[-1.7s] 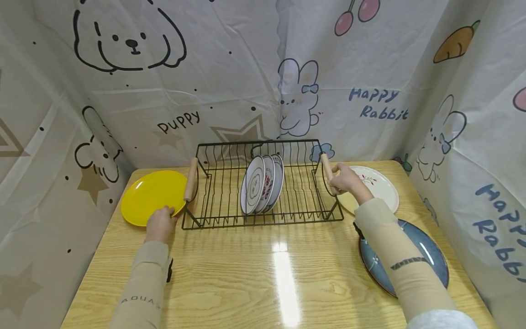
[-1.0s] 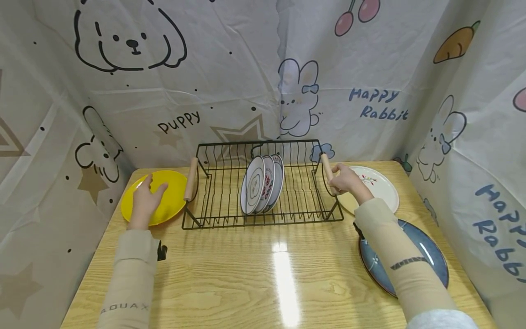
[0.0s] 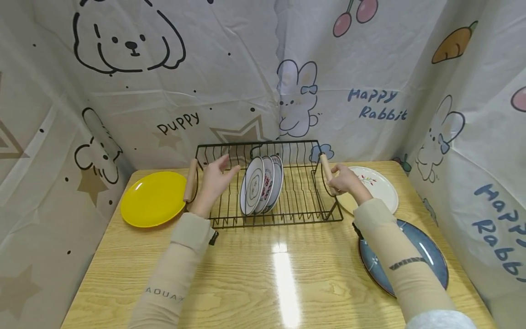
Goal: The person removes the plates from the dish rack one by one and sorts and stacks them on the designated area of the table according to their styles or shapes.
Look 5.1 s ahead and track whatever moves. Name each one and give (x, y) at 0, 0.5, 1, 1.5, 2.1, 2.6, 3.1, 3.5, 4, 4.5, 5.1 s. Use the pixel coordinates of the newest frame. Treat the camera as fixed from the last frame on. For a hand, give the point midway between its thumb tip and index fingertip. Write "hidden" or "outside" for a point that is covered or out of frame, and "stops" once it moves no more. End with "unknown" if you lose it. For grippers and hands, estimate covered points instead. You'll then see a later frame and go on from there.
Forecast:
white plate with black flower emblem and dark rim: (253, 186) (253, 186) (254, 182) (254, 182) (253, 182) (251, 178) (245, 169) (233, 155) (206, 148) (168, 164) (129, 201)
left hand: (230, 160) (254, 175) (259, 183) (260, 187) (257, 189) (252, 183) (242, 169) (230, 161) (205, 164) (173, 182) (147, 216)

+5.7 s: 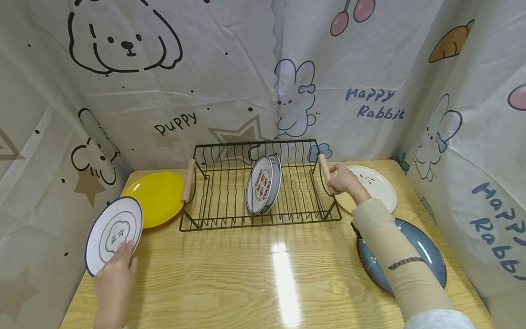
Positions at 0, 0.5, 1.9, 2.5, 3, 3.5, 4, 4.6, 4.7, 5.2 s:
white plate with black flower emblem and dark rim: (114, 237) (108, 256) (120, 268) (123, 268) stops
left hand: (133, 245) (127, 261) (140, 272) (147, 273) (148, 274) (146, 263) (150, 212) (217, 179) (226, 178) (260, 182)

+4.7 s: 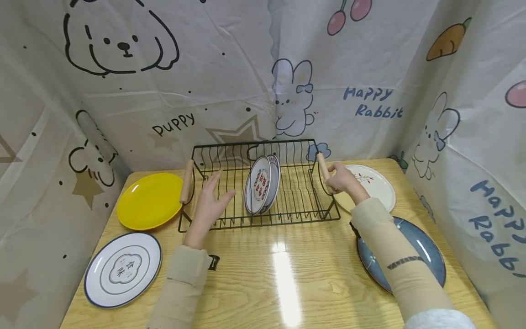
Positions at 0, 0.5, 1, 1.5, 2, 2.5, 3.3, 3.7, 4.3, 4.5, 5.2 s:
white plate with red characters: (259, 186) (259, 186) (259, 186) (259, 184) (258, 184) (258, 182) (254, 173) (247, 165) (217, 153) (201, 153) (140, 187)
left hand: (225, 179) (258, 182) (261, 187) (262, 189) (262, 190) (260, 188) (253, 181) (245, 174) (216, 172) (201, 176) (150, 202)

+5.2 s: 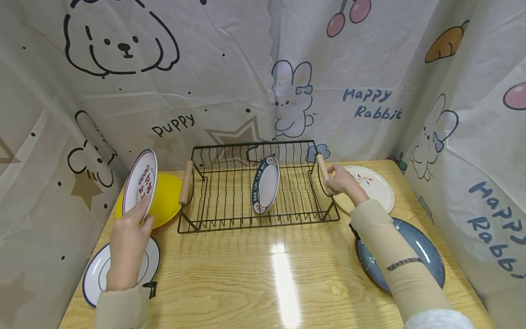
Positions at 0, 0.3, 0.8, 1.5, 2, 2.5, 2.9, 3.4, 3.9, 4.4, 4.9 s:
white plate with red characters: (140, 187) (127, 212) (104, 254) (110, 273) (118, 274) (120, 273) stops
left hand: (150, 203) (136, 226) (121, 263) (127, 282) (133, 282) (137, 282) (141, 281) (142, 281) (145, 273) (148, 216) (197, 181)

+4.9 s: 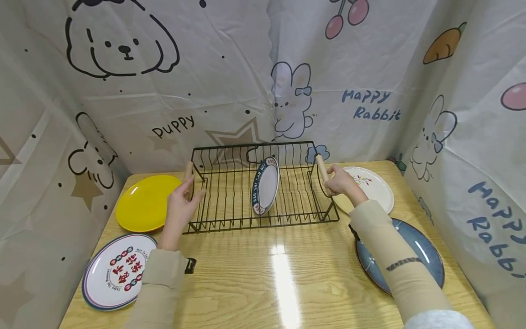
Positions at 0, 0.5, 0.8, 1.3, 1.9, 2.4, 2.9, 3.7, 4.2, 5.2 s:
white plate with teal lettered rim: (265, 186) (265, 186) (265, 186) (266, 185) (266, 185) (265, 183) (263, 179) (247, 165) (227, 154) (150, 192)
left hand: (197, 182) (241, 174) (260, 178) (274, 186) (273, 187) (269, 186) (261, 181) (243, 166) (224, 164) (161, 208)

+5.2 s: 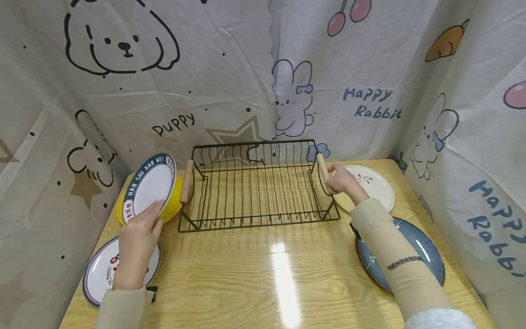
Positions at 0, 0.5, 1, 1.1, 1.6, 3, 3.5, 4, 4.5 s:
white plate with teal lettered rim: (150, 190) (131, 227) (120, 253) (119, 257) (122, 264) (126, 268) (124, 268) (122, 268) hidden
left hand: (161, 206) (145, 239) (137, 265) (137, 268) (139, 275) (148, 280) stops

